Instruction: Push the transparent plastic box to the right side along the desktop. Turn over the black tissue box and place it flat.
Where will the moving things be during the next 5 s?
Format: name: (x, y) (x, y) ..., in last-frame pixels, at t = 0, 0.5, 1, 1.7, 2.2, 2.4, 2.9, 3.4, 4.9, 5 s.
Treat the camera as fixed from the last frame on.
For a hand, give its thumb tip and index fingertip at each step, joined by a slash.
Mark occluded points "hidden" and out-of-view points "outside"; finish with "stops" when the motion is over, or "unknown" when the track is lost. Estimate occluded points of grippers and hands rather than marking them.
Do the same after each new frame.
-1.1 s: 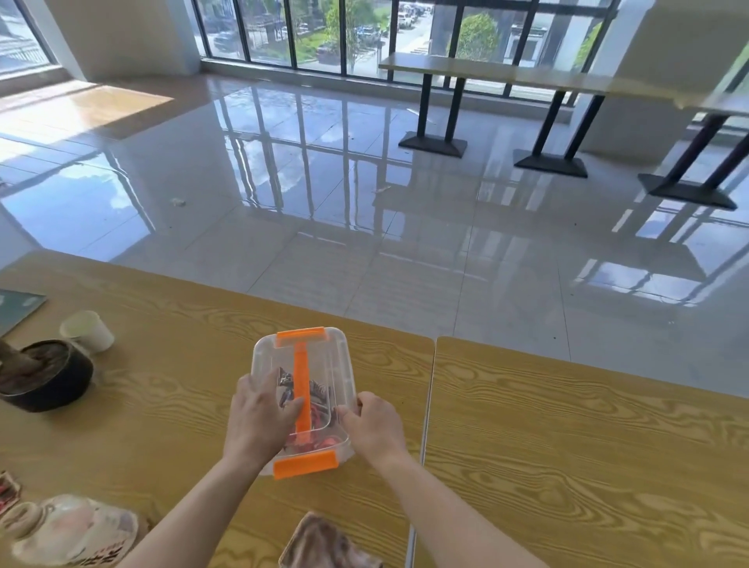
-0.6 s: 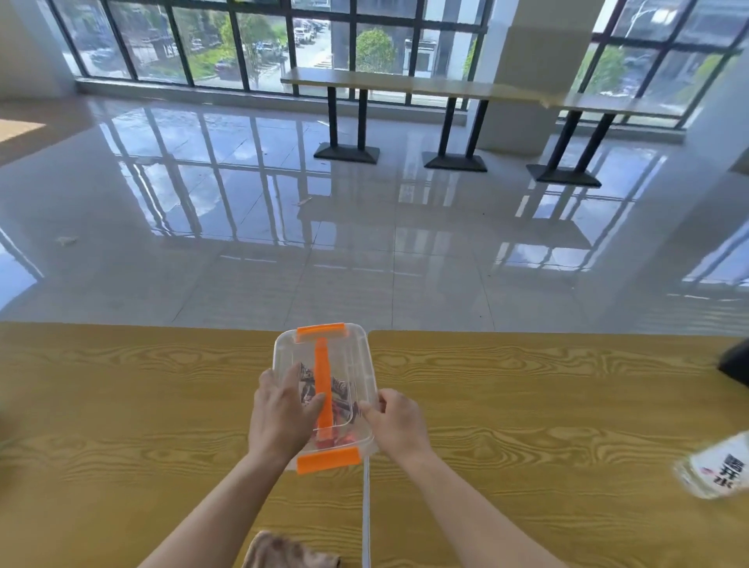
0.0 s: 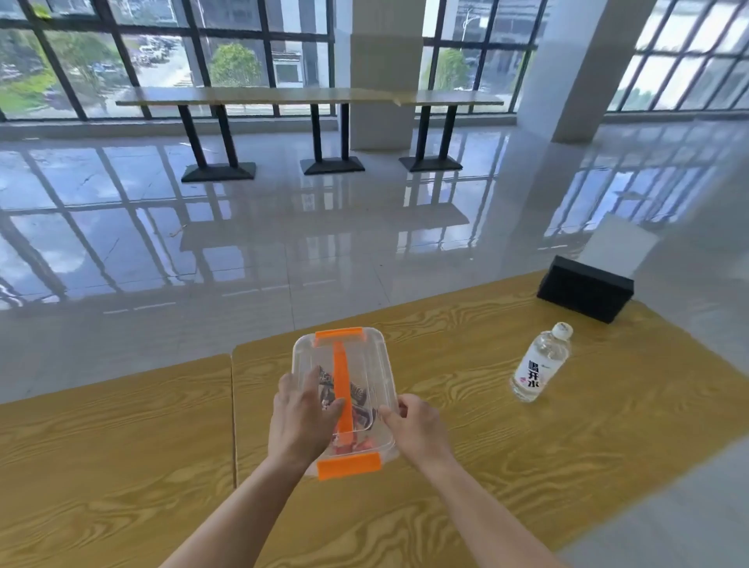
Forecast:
transparent plastic box with orange handle and latches: (344, 402) (452, 403) (469, 403) (473, 402) (479, 399) (461, 378) stops
black tissue box: (585, 288) (585, 288) (585, 288) (585, 288) (585, 288) (585, 288) (585, 288) (585, 288) (565, 302) (558, 306)
left hand: (341, 395)/(320, 366) (480, 400)/(454, 373) (500, 403)/(475, 378) (530, 404)/(493, 358) (522, 393)/(496, 347) (515, 385)/(502, 338) (588, 402)/(575, 353) (679, 405)/(674, 355) (594, 270)/(571, 251) (581, 268)/(557, 256)
right hand: (382, 403)/(394, 421) (518, 401)/(535, 415) (537, 394)/(550, 410) (547, 393)/(542, 380) (567, 385)/(567, 371) (585, 375)/(586, 358) (620, 382)/(633, 358) (708, 381)/(717, 357) (628, 292)/(632, 269) (623, 295)/(622, 274)

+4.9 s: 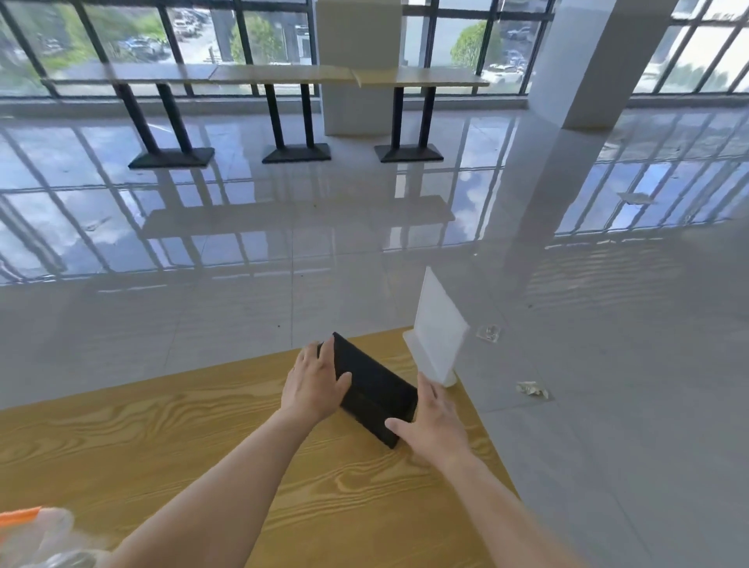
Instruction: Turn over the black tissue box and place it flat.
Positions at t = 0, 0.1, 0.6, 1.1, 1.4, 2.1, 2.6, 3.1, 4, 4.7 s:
black tissue box: (371, 389) (369, 389) (356, 413) (359, 429) (363, 430) (361, 420) (363, 388) (363, 371) stops
left hand: (348, 371)/(327, 334) (345, 360)/(324, 335) (301, 397)/(313, 411) (315, 430)/(304, 419) (326, 447)/(308, 425) (341, 456)/(316, 400) (345, 416)/(322, 370) (343, 403)/(325, 360) stops
right hand: (386, 416)/(421, 369) (386, 417)/(414, 373) (415, 448)/(395, 408) (405, 434)/(417, 411) (415, 435)/(421, 412) (400, 442)/(416, 397) (401, 406)/(410, 374) (402, 385)/(409, 372) (402, 383)/(408, 372) (411, 381)/(410, 357)

